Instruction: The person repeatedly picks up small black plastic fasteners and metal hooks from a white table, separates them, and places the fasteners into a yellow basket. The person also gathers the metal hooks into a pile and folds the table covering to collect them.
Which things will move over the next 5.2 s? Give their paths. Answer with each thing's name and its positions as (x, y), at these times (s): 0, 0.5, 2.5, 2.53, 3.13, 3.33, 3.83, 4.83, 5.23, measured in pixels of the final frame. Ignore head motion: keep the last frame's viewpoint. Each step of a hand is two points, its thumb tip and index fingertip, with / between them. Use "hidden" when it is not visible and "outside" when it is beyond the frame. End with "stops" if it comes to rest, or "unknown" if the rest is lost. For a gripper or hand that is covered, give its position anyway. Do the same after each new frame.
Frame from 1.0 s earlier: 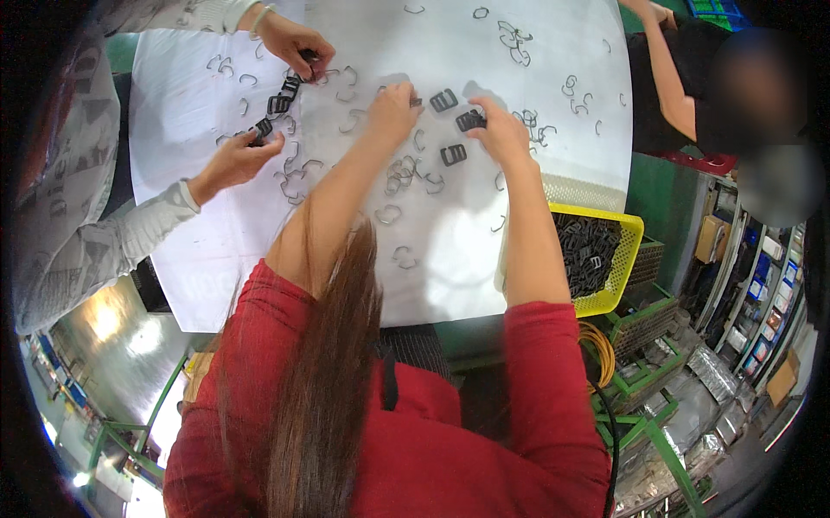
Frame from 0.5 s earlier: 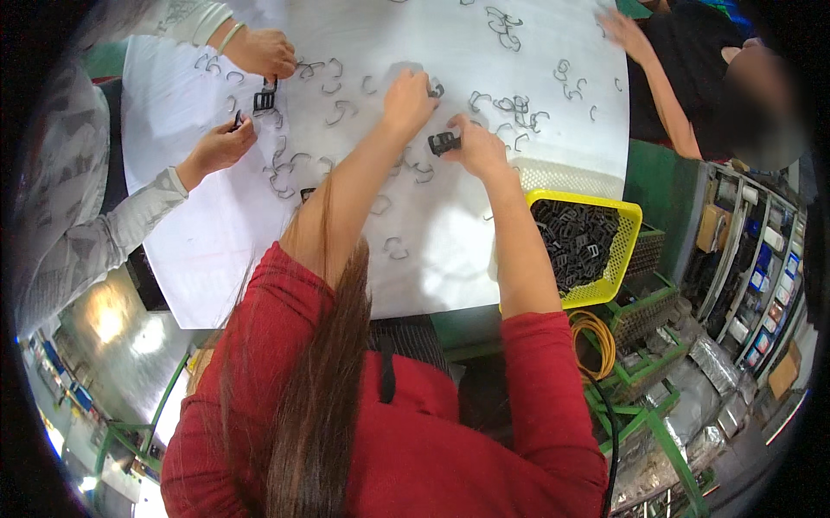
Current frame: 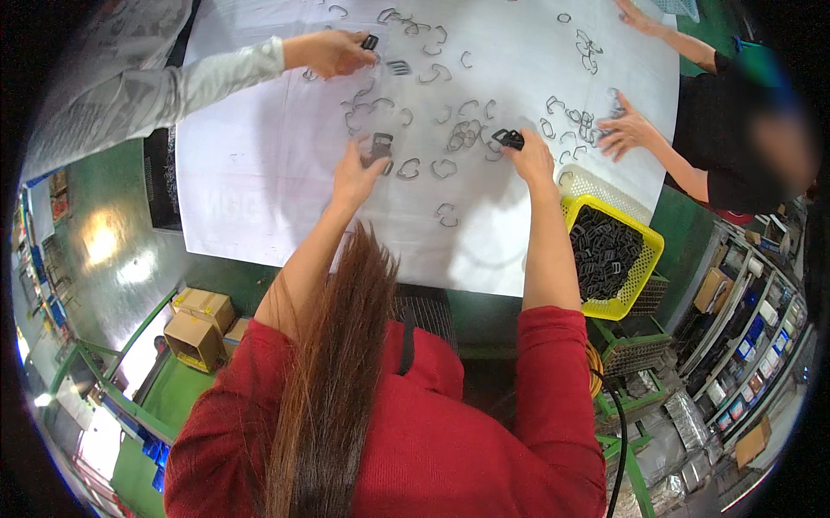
black plastic fasteners: (508, 139) (538, 246) hidden hidden hidden hidden hidden hidden hidden
pile of metal hooks: (463, 133) (463, 133) (463, 133) (463, 133) (411, 147) (306, 125) (312, 139) (297, 124) (286, 125)
left hand: (387, 163)/(369, 139) (386, 148)/(368, 132) (378, 83)/(363, 62) (374, 89)/(359, 66) (466, 118)/(463, 91) (368, 117)/(355, 93) (409, 174)/(412, 149) (309, 162)/(299, 136) (315, 161)/(308, 134)
right hand: (502, 150)/(517, 138) (521, 247)/(534, 243) (591, 294)/(593, 291) (592, 294)/(595, 291) (601, 298)/(603, 295) (604, 292)/(606, 288) (516, 179)/(514, 169) (301, 84)/(304, 59) (373, 106)/(368, 90)

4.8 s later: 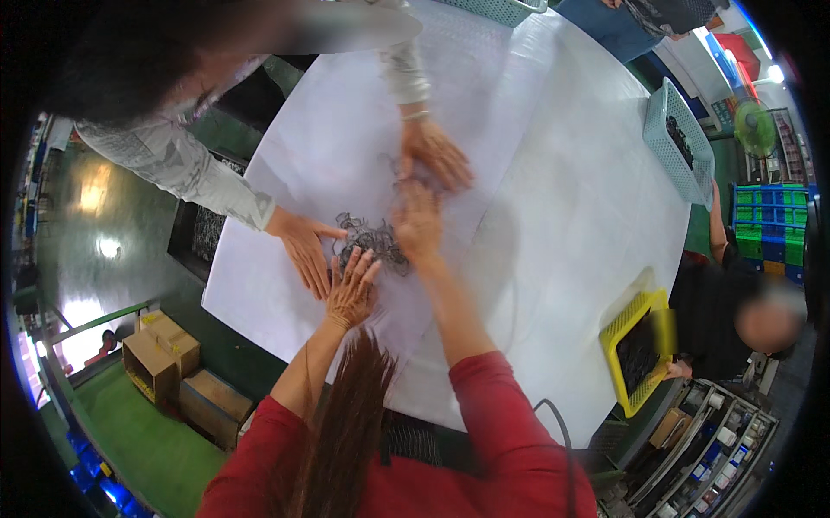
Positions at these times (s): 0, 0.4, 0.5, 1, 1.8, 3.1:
pile of metal hooks: (370, 243) (360, 240) (360, 243) (348, 219) (338, 280) hidden
left hand: (370, 288)/(374, 262) (379, 291)/(387, 267) (393, 301)/(405, 280) (379, 270)/(386, 247) (419, 384)/(437, 367) (191, 276)/(192, 265)
right hand: (392, 209)/(404, 185) (456, 267)/(456, 250) (479, 284)/(481, 267) (390, 182)/(393, 159) (394, 226)/(395, 204) (260, 219)/(272, 202)

